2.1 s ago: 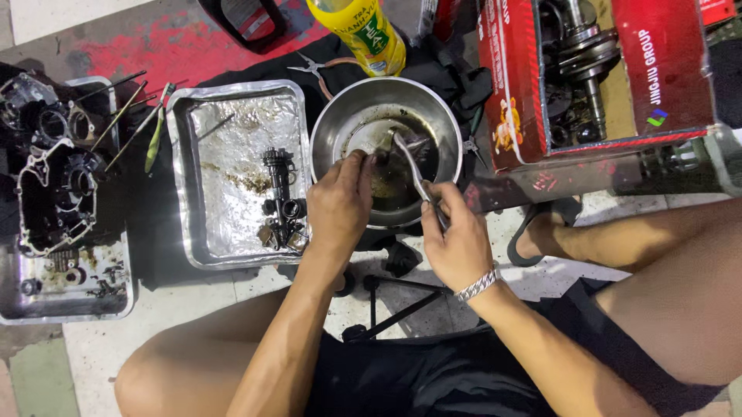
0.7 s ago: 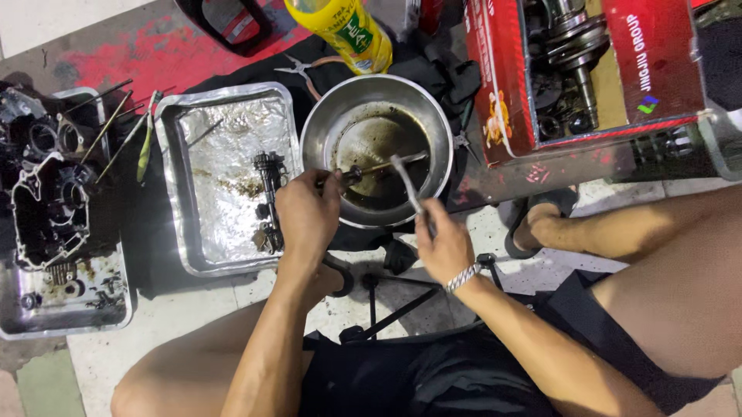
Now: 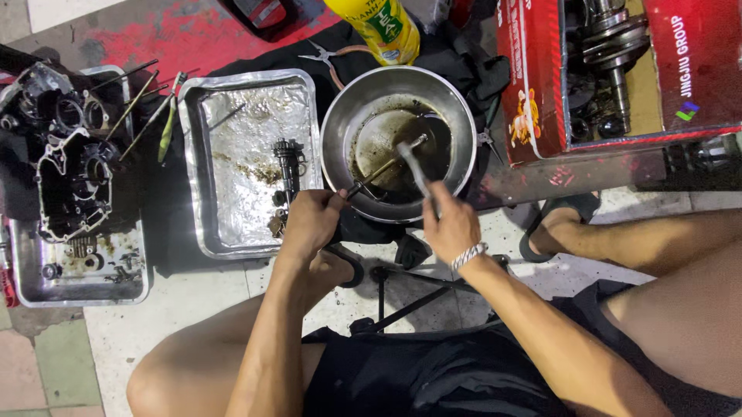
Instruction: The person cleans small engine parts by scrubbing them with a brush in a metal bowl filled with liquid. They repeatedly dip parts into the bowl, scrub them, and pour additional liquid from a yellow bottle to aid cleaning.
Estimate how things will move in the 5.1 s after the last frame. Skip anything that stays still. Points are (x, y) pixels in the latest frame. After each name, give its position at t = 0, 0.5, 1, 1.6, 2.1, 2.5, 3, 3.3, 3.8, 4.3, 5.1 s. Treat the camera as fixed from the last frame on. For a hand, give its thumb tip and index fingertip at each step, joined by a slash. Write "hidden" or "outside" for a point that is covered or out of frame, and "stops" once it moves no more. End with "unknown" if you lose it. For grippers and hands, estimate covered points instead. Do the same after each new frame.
white-grey toothbrush: (419, 176) (391, 191) (401, 178) (407, 167) (398, 167) (442, 150) (411, 160) (382, 152) stops
long thin metal shaft: (380, 170) (381, 160) (377, 161) (371, 166) (372, 162) (379, 159) (426, 147) (436, 158) (447, 154) (455, 154) (399, 163)
left hand: (345, 193)/(339, 205) (342, 187)/(347, 208) (342, 186)/(349, 209) (342, 185)/(353, 209) (335, 181)/(349, 206) (336, 189)/(345, 211) (359, 198)/(368, 198) (369, 197)/(370, 175) (370, 196)/(363, 174) (368, 196)/(362, 175) (332, 181)/(330, 165)
right hand: (426, 203)/(427, 191) (409, 215)/(408, 204) (408, 206)/(408, 195) (414, 188)/(414, 179) (416, 188)/(414, 172) (450, 172)/(459, 155) (434, 176)/(429, 156) (453, 158)/(440, 147) (468, 155)/(458, 142) (461, 160)/(453, 144) (436, 170)/(419, 168)

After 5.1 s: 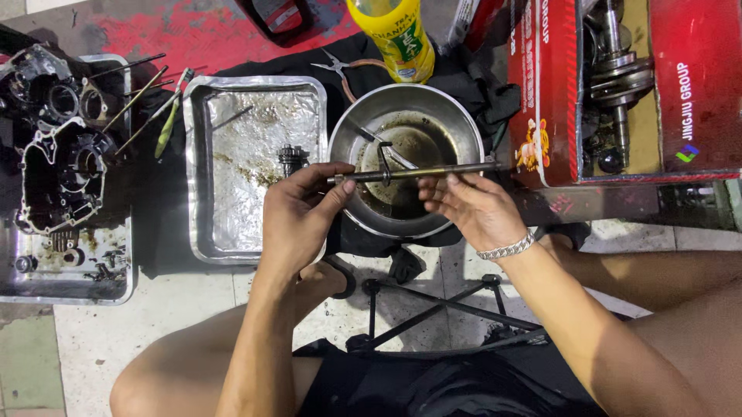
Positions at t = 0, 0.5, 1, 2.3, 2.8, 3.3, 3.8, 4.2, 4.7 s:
long thin metal shaft: (417, 173) (350, 164) (333, 162) (365, 162) (368, 162) (354, 164) (347, 157) (345, 153) (341, 151)
yellow tea bottle: (395, 35) (391, 31) (417, 36) (481, 179) (475, 186) (475, 192) (478, 194) (507, 94) (400, 7)
left hand: (353, 186)/(351, 169) (331, 166)/(326, 150) (308, 153)/(300, 142) (373, 168)/(368, 143) (372, 163)/(366, 141) (353, 156)/(342, 137) (334, 152)/(325, 134) (338, 154)/(328, 134) (341, 153)/(328, 135)
right hand: (450, 182)/(433, 179) (386, 71)/(427, 16) (400, 83)/(419, 30) (529, 228)/(545, 158) (522, 233)/(529, 161) (500, 241)/(522, 174) (479, 238)/(504, 180) (468, 153)/(493, 99) (379, 39)/outside

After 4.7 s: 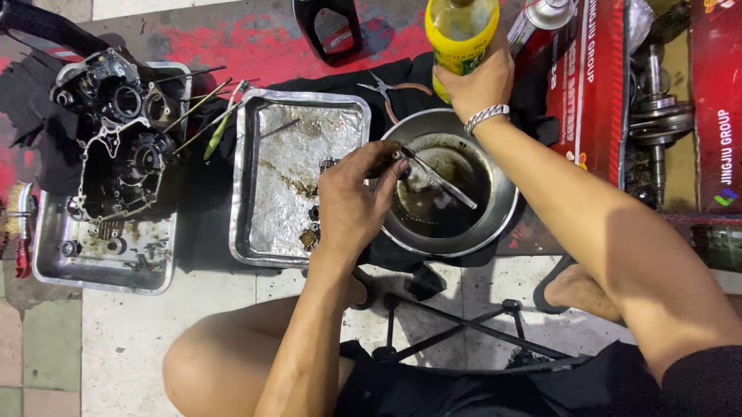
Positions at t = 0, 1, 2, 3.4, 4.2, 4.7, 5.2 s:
long thin metal shaft: (402, 162) (403, 166) (483, 161) (612, 181) stops
yellow tea bottle: (461, 42) (452, 65) stops
dark geared shaft: (328, 199) (328, 199) (328, 199) (328, 199) (324, 198) (312, 190) (329, 186)
left hand: (404, 163)/(394, 146) (404, 161)/(394, 144) (496, 141)/(489, 118) (338, 143)/(332, 138) (315, 231)/(307, 230) (314, 218)/(300, 223) (308, 199)/(314, 214)
right hand: (434, 67)/(474, 26) (457, 126)/(484, 91) (518, 282)/(502, 245) (472, 243)/(469, 221) (464, 232)/(462, 208) (463, 234)/(461, 210) (448, 199)/(454, 190)

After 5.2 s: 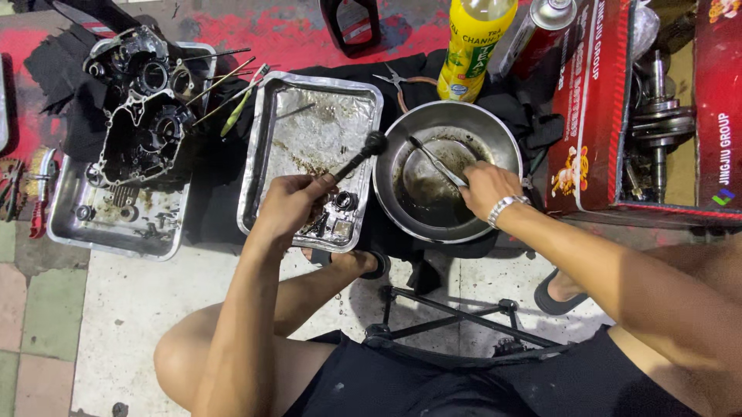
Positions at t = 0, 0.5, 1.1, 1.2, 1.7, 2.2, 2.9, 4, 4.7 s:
white-grey toothbrush: (442, 167) (468, 166) (493, 196) (492, 197) (460, 192) (449, 195) (469, 190) (453, 185) (450, 186)
dark geared shaft: (348, 168) (391, 196) (411, 201) (416, 195) (424, 187) (419, 187) (418, 187) (441, 203) (439, 204)
left hand: (327, 178)/(332, 194) (378, 202)/(374, 216) (398, 228)/(390, 221) (400, 223)/(393, 218) (406, 213)/(402, 216) (405, 203)/(400, 211) (402, 209)/(396, 217) (448, 209)/(437, 194) (446, 211)/(435, 194)
right hand: (462, 189)/(469, 181) (485, 189)/(499, 176) (508, 224)/(506, 198) (503, 217)/(505, 200) (480, 207)/(481, 196) (467, 212)/(466, 196) (479, 213)/(482, 211) (468, 205)/(468, 199) (466, 204)/(467, 199)

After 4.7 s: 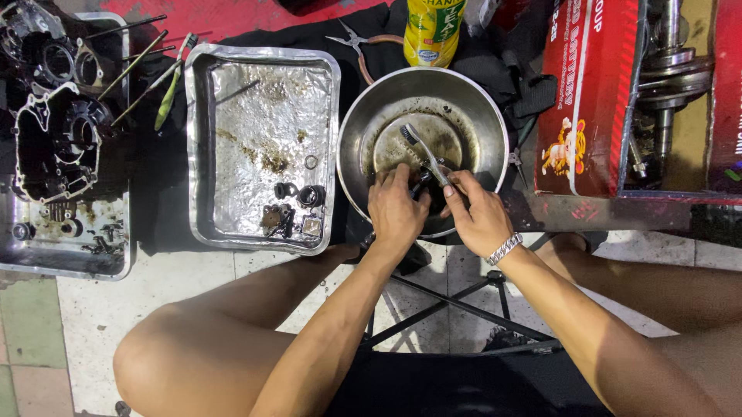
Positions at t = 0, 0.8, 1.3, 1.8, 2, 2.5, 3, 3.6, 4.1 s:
white-grey toothbrush: (431, 160) (427, 165) (426, 167) (478, 166) (483, 162) (467, 185) (458, 178) (466, 171) (477, 177)
left hand: (426, 194)/(412, 176) (425, 191)/(406, 180) (426, 192)/(410, 166) (374, 239)/(363, 229) (378, 224)/(367, 217) (404, 186)/(390, 193) (407, 183)/(390, 196) (407, 183)/(393, 194) (403, 180)/(390, 190)
right hand: (447, 188)/(449, 180) (444, 191)/(448, 180) (444, 193)/(448, 181) (491, 189)/(497, 185) (494, 187)/(494, 163) (478, 215)/(475, 191) (471, 209)/(466, 184) (475, 196)/(473, 173) (484, 202)/(483, 182)

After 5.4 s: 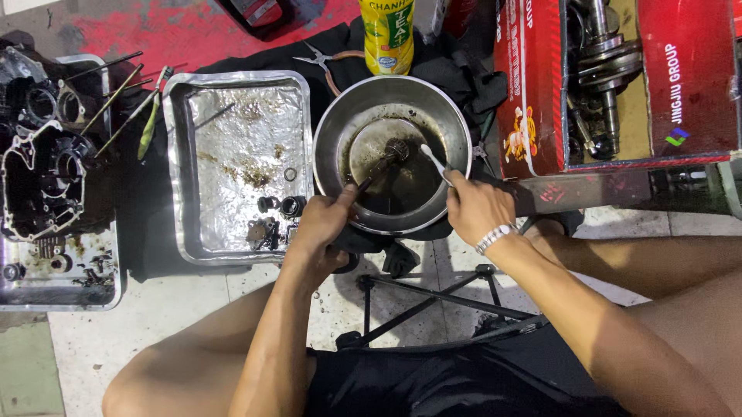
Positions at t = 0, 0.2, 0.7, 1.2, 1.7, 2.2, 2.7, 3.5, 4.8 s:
white-grey toothbrush: (441, 168) (431, 174) (416, 164) (412, 160) (409, 166) (404, 161) (396, 163) (395, 163) (402, 167)
left hand: (350, 187)/(356, 214) (356, 191)/(357, 208) (353, 184)/(347, 200) (351, 184)/(347, 204) (352, 183)/(347, 204) (350, 187)/(363, 207) (353, 193)/(361, 210) (351, 191)/(361, 206) (364, 204)/(381, 223)
right hand: (451, 192)/(447, 174) (441, 196)/(437, 176) (427, 188)/(426, 172) (417, 177)/(415, 162) (419, 193)/(414, 173) (408, 183)/(408, 166) (403, 192)/(403, 171) (398, 189)/(400, 173) (410, 195)/(409, 177)

